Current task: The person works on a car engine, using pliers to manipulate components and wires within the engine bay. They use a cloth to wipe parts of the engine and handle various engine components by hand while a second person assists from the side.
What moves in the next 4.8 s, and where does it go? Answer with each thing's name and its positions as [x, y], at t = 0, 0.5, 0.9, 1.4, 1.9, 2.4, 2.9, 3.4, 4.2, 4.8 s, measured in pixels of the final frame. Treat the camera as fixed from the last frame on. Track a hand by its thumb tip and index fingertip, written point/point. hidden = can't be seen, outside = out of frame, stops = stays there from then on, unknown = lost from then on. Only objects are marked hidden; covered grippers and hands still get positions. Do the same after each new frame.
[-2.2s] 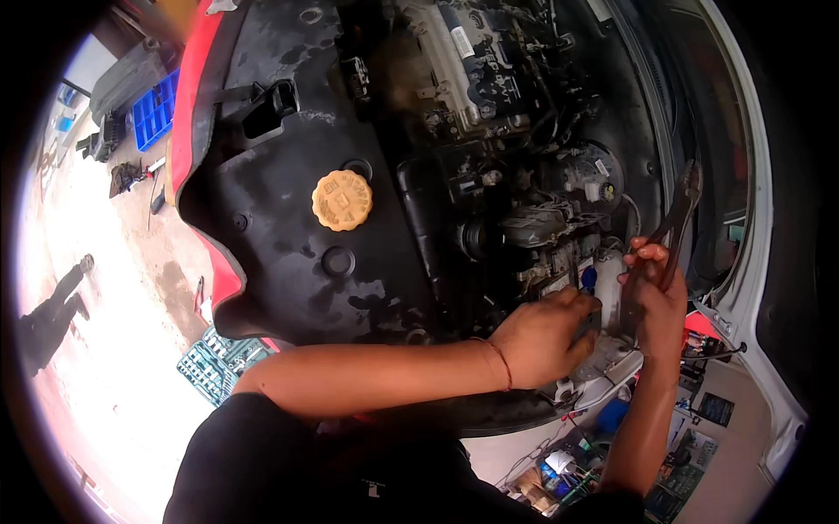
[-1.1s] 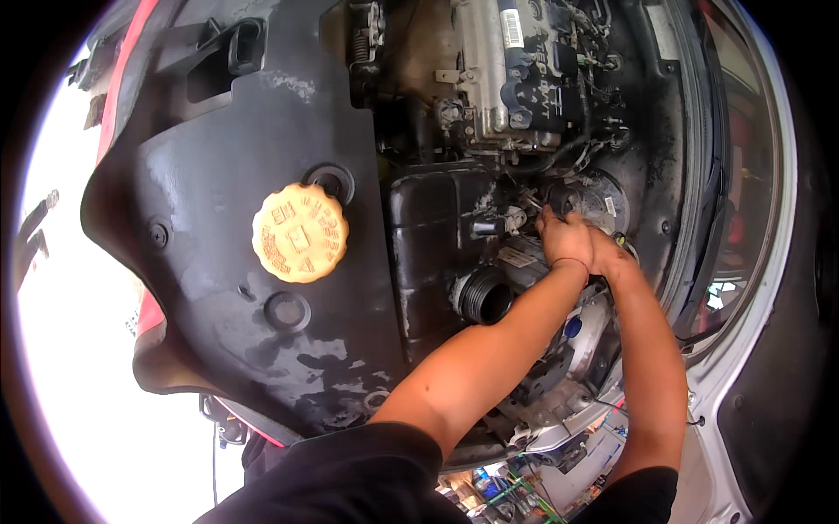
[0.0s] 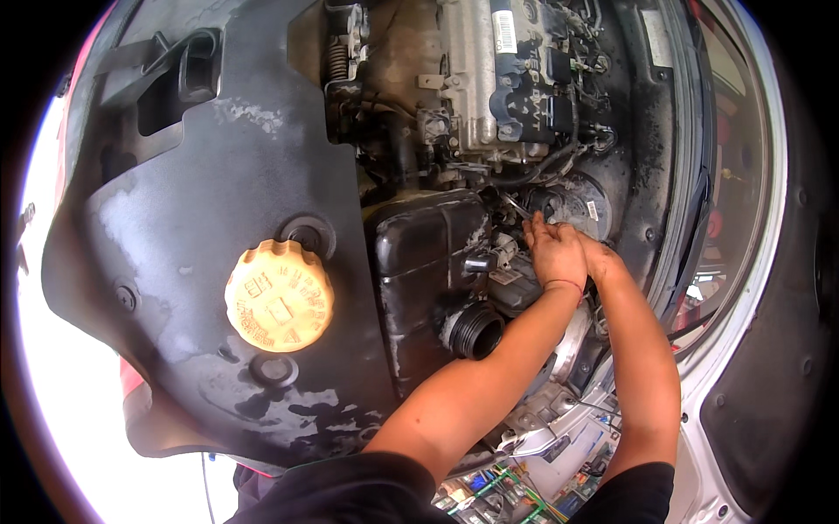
right hand: [549, 236]/[540, 233] [549, 230]/[539, 233] [548, 227]/[537, 233] [557, 222]/[549, 229] [552, 236]/[551, 233] [552, 229]/[548, 224] [552, 234]/[557, 240] [551, 243]/[566, 252] [545, 237]/[558, 245] [550, 220]/[542, 219]

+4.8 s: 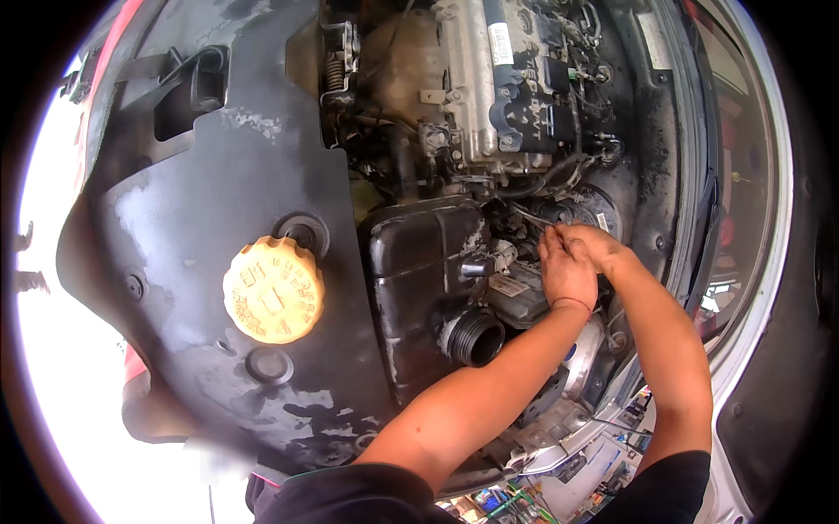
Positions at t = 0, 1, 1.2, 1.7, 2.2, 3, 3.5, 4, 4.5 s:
red-handled pliers: [537, 220] [534, 217] [536, 218] [536, 216] [531, 222] [534, 213] [534, 213] [532, 210] [533, 200]
left hand: [571, 234]/[545, 226] [577, 235]/[550, 220] [574, 235]/[551, 219] [585, 245]/[559, 225] [586, 247]/[563, 223] [589, 248]/[565, 219] [588, 249]/[564, 224] [589, 248]/[568, 215] [583, 266]/[558, 243]
right hand: [557, 233]/[550, 233] [546, 246]/[546, 229] [545, 244]/[547, 228] [551, 231]/[555, 224] [543, 231]/[539, 235] [556, 224]/[553, 224] [555, 223]/[555, 221] [554, 225]/[550, 218] [573, 216]/[575, 217]

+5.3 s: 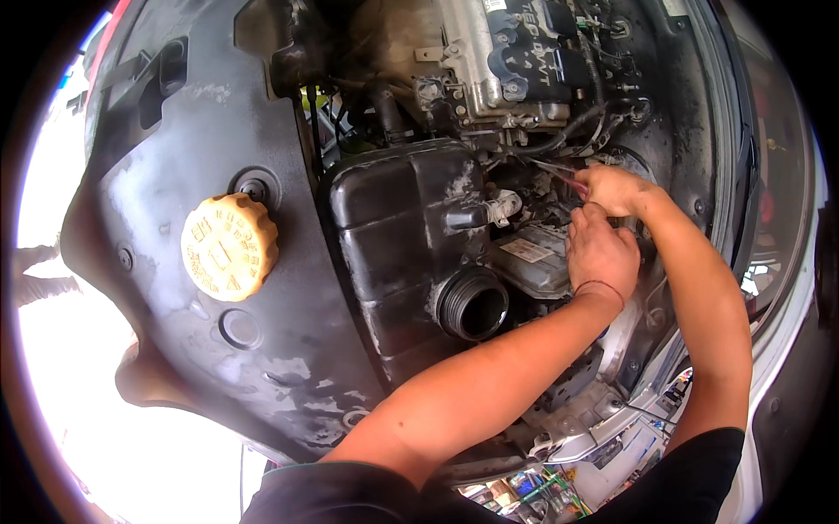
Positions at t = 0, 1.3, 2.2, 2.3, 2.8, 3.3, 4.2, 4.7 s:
left hand: [613, 228]/[597, 213] [608, 221]/[577, 198] [610, 223]/[584, 195] [611, 224]/[585, 196] [630, 226]/[605, 203] [641, 252]/[630, 242] [637, 239]/[625, 232] [634, 243]/[620, 225]
right hand: [591, 210]/[584, 186] [598, 193]/[596, 190] [594, 187]/[589, 185] [599, 183]/[593, 177] [584, 198]/[584, 195] [594, 190]/[591, 185] [598, 201]/[602, 202] [599, 191]/[600, 192]

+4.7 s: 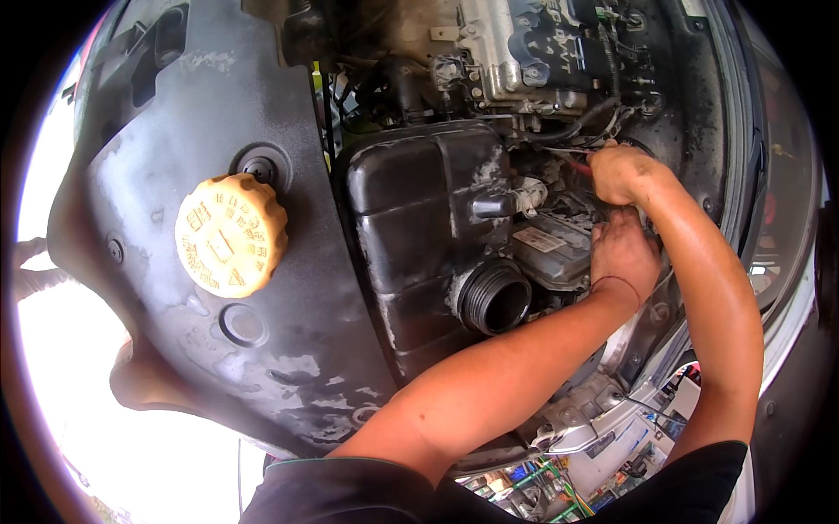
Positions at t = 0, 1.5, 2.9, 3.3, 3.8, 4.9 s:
red-handled pliers: [575, 160] [574, 160] [566, 166] [610, 165] [576, 168] [601, 170]
left hand: [645, 237]/[632, 218] [651, 244]/[645, 243] [656, 257]/[653, 227] [639, 240]/[633, 237] [636, 234]/[630, 236] [645, 245]/[639, 251]
right hand: [611, 183]/[611, 183] [601, 188]/[593, 176] [593, 202]/[582, 183] [629, 190]/[630, 183] [594, 190]/[585, 180] [614, 196]/[611, 189]

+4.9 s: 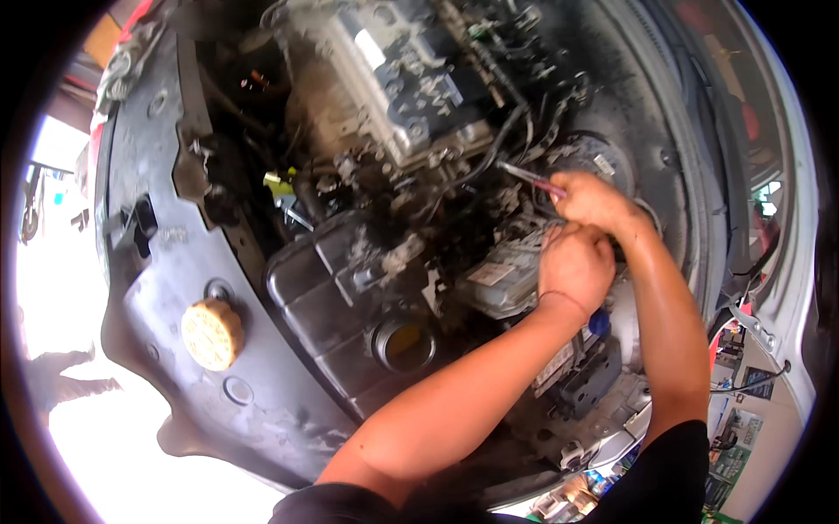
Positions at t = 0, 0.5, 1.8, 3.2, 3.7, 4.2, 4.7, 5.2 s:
red-handled pliers: [537, 182] [658, 400] hidden [270, 429] [288, 449] [275, 437] [466, 224] [554, 125]
white cloth rag: [125, 72] [125, 72] [125, 72] [173, 65] [305, 1] [449, 64] [441, 75] [441, 67]
left hand: [598, 235]/[598, 243] [593, 234]/[592, 216] [239, 423]/[236, 408] [159, 68]/[175, 42] outside [459, 57]/[470, 58] [448, 69]/[461, 67] [445, 60]/[464, 62]
right hand: [560, 201]/[555, 195] [617, 455]/[625, 444] [512, 443]/[522, 424] [246, 412]/[252, 412] [247, 443]/[250, 441] [233, 436]/[231, 433] [293, 401]/[358, 368] [532, 137]/[534, 142]

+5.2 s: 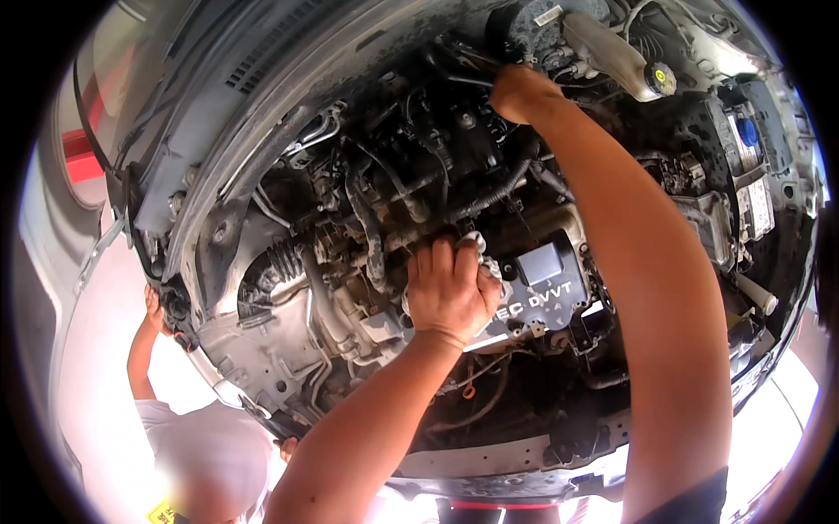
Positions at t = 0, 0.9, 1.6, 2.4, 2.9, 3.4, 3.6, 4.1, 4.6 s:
red-handled pliers: [482, 68] [540, 219] [528, 216] [537, 162] [438, 67] [447, 62] [439, 65] [448, 68] [458, 72]
white cloth rag: [477, 259] [486, 267] [463, 283] [484, 273] [483, 272] [485, 267] stops
left hand: [479, 269]/[474, 242] [492, 275]/[484, 239] [489, 272]/[475, 252] [494, 288]/[481, 247] stops
right hand: [511, 104]/[509, 94] [531, 276]/[531, 255] [591, 223]/[584, 216] [525, 174]/[511, 162] [462, 76]/[468, 76] [481, 78]/[477, 74] [466, 77]/[463, 71] [479, 87]/[475, 88] [495, 83]/[491, 76]

